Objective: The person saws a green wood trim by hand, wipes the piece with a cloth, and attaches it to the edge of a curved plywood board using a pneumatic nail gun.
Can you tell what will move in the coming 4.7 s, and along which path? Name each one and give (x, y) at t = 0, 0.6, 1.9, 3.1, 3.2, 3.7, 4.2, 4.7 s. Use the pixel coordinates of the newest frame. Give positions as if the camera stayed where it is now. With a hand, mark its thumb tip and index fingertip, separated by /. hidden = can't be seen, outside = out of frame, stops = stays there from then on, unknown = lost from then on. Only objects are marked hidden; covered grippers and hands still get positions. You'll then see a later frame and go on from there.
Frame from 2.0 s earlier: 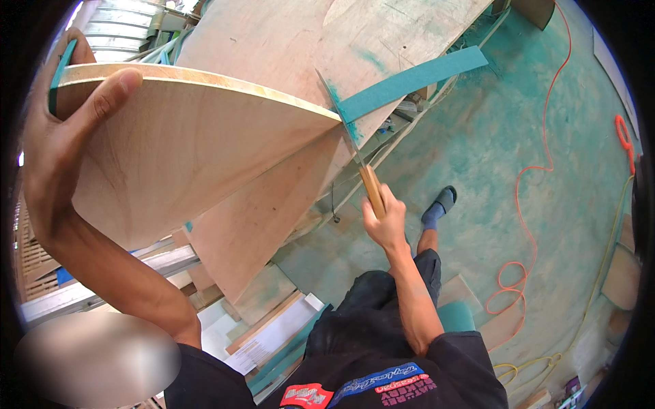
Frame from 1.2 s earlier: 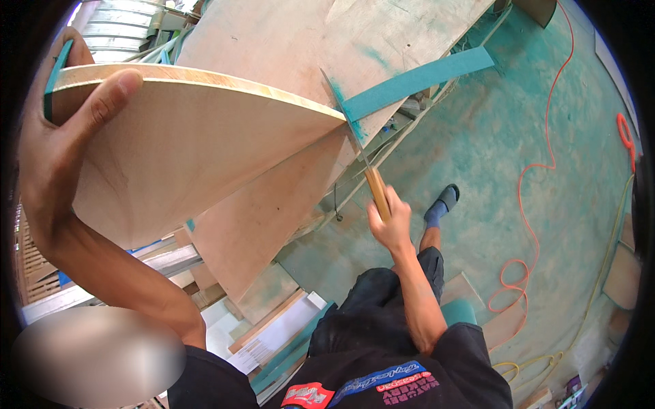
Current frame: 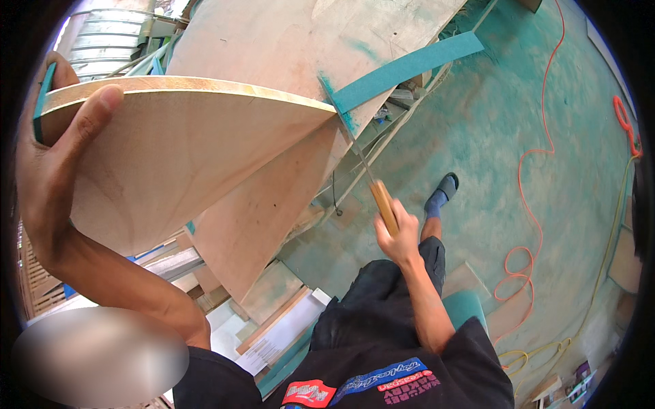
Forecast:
arched plywood board with green trim: (179, 151) (177, 148) (179, 146) (169, 146) (171, 143) (177, 134) (126, 135) (112, 145)
hand saw with wooden handle: (366, 167) (363, 164) (371, 178) (377, 199) (381, 190) (467, 144) (549, 52) outside
left hand: (115, 106)/(74, 85) (110, 97)/(66, 78) (126, 67)/(83, 54) (128, 58)/(84, 51) unknown
right hand: (380, 218)/(387, 215) (378, 216)/(383, 210) (383, 225)/(389, 224) (384, 238)/(392, 237) (390, 237)/(398, 237) (474, 210)/(477, 216) (548, 177)/(539, 181) (494, 108)/(495, 98)

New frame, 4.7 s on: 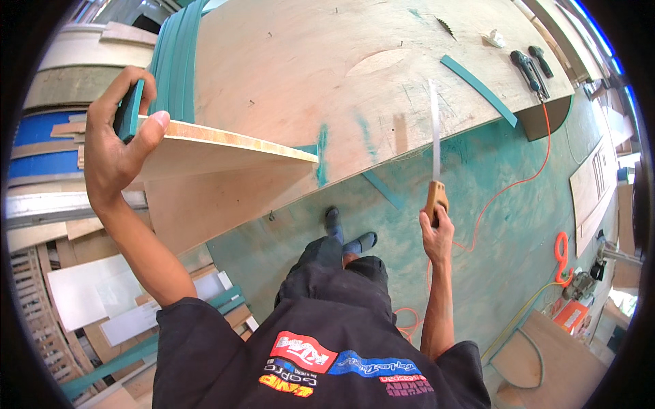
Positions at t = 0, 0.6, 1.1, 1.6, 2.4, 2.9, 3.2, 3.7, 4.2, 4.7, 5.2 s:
arched plywood board with green trim: (205, 153) (212, 124) (223, 107) (211, 132) (206, 169) (206, 157) (186, 176) (200, 188) (177, 233) (231, 252) (295, 217)
hand saw with wooden handle: (436, 158) (485, 109) (505, 77) (501, 73) stops
green trim strip: (481, 88) (481, 88) (481, 88) (468, 79) (355, 142) (431, 155) (452, 95) (468, 83) stops
left hand: (161, 120)/(142, 104) (139, 115)/(137, 73) (110, 92)/(118, 64) (99, 109)/(103, 102) (85, 159)/(97, 150) (109, 121)/(121, 109) (82, 161)/(94, 142) (115, 195)/(144, 179) (144, 287)/(121, 279) (272, 338)/(244, 330) (330, 302)/(322, 302)
right hand: (423, 215)/(428, 209) (481, 165)/(487, 161) (515, 116)/(517, 111) (486, 99)/(489, 91) (356, 149)/(346, 145) (421, 164)/(412, 161) (463, 101)/(457, 90) (445, 93)/(445, 74) (322, 170)/(323, 173) (331, 172)/(338, 168) (413, 176)/(418, 171)

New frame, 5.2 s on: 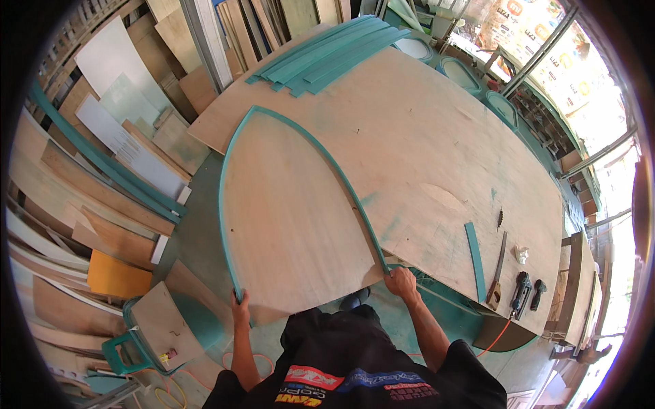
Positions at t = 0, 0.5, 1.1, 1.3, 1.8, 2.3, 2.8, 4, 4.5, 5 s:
arched plywood board with green trim: (292, 217) (325, 214) (389, 217) (394, 212) (405, 189) (403, 180) stops
crumpled white cloth: (521, 255) (521, 255) (521, 255) (521, 255) (521, 255) (521, 255) (521, 255) (521, 255) (530, 255) (527, 306)
left hand: (244, 290)/(237, 284) (263, 284)/(258, 278) (305, 239)/(300, 233) (312, 228)/(306, 223) (332, 191)/(324, 189) (336, 178)/(327, 174) (322, 205)/(315, 198) (325, 271)/(321, 268) (342, 302)/(333, 299) (463, 273)/(452, 269)
right hand: (385, 276)/(390, 278) (395, 309)/(399, 309) (403, 324)/(407, 328) (412, 316)/(415, 320) (426, 283)/(436, 276) (430, 269)/(437, 265) (430, 267)/(435, 265) (475, 263)/(482, 267) (513, 248)/(518, 251) (528, 319)/(528, 307)

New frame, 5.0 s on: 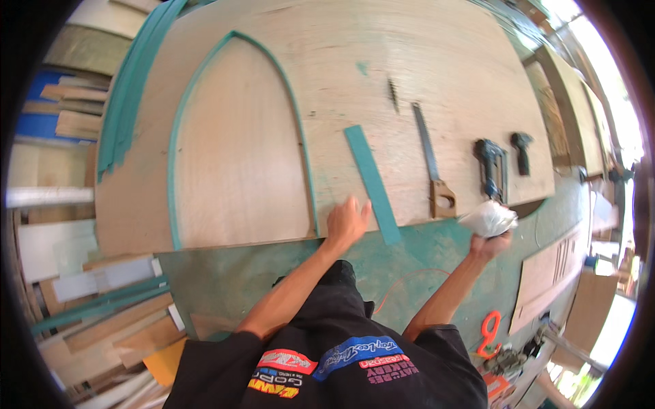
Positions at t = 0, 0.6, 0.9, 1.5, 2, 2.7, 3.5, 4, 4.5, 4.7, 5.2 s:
green trim strip: (372, 184) (373, 184) (260, 232) (197, 275) (202, 272) (210, 253) (224, 274) (240, 290) stops
crumpled white cloth: (489, 219) (399, 322) (366, 300) (279, 318) (298, 324) (313, 325) (272, 344) (249, 338) (249, 326) (253, 324) (264, 317)
left hand: (367, 206)/(350, 207) (376, 182)/(374, 175) (238, 239)/(280, 220) (175, 299)/(212, 265) (176, 283)/(214, 262) (167, 230)/(177, 217) (199, 276)/(238, 268) (220, 296)/(255, 286) (221, 293)/(253, 285) (221, 289)/(249, 292) (224, 292)/(248, 291)
right hand: (509, 220)/(503, 203) (418, 305)/(413, 296) (403, 270)/(375, 269) (292, 284)/(284, 273) (321, 287)/(308, 288) (335, 299)/(322, 291) (282, 311)/(279, 300) (250, 305)/(256, 292) (250, 299)/(262, 290) (253, 296)/(265, 287) (265, 290)/(273, 269)

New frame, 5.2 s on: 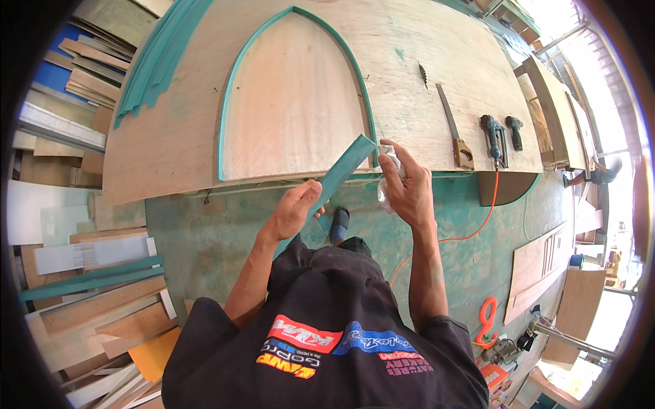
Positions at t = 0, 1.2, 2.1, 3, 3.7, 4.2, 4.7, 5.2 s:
green trim strip: (325, 190) (316, 188) (324, 182) (327, 153) (262, 144) (271, 208) (284, 186) (281, 185)
crumpled white cloth: (388, 176) (389, 187) (382, 176) (343, 201) (367, 235) (432, 126) stops
left hand: (317, 183)/(328, 197) (306, 174)/(320, 196) (320, 181)/(322, 192) (320, 137)/(315, 161) (226, 116)/(241, 130) (243, 209)/(250, 204) (261, 188)/(268, 190) (257, 187)/(269, 188)
right hand: (382, 158)/(383, 146) (385, 161)/(383, 165) (383, 145)/(377, 153) (341, 177)/(341, 183) (356, 211)/(361, 214) (419, 131)/(428, 115) (353, 180)/(349, 183) (343, 182)/(341, 179)

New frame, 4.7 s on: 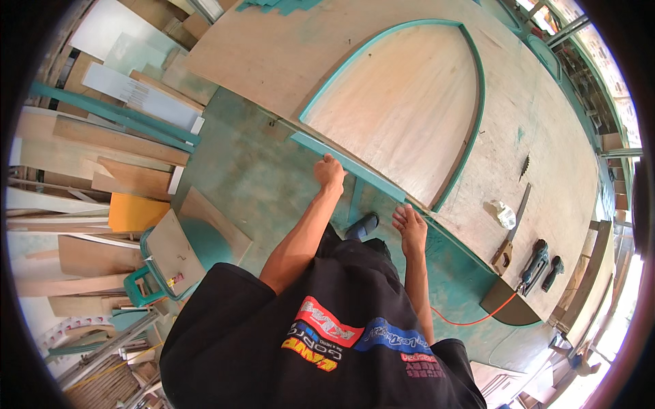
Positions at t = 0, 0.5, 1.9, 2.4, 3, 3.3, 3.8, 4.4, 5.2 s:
left hand: (328, 153)/(332, 158) (326, 149)/(334, 157) (311, 124)/(308, 121) (312, 126)/(308, 123) (310, 123)/(306, 121) (307, 122)/(302, 122) (307, 122)/(302, 122) (307, 122)/(302, 120) (329, 137)/(329, 142)
right hand: (407, 206)/(402, 206) (397, 201)/(397, 197) (413, 190)/(406, 192) (413, 191)/(404, 192) (410, 189)/(402, 189) (407, 184)/(398, 186) (407, 186)/(399, 186) (409, 188)/(399, 188) (399, 187)/(391, 188)

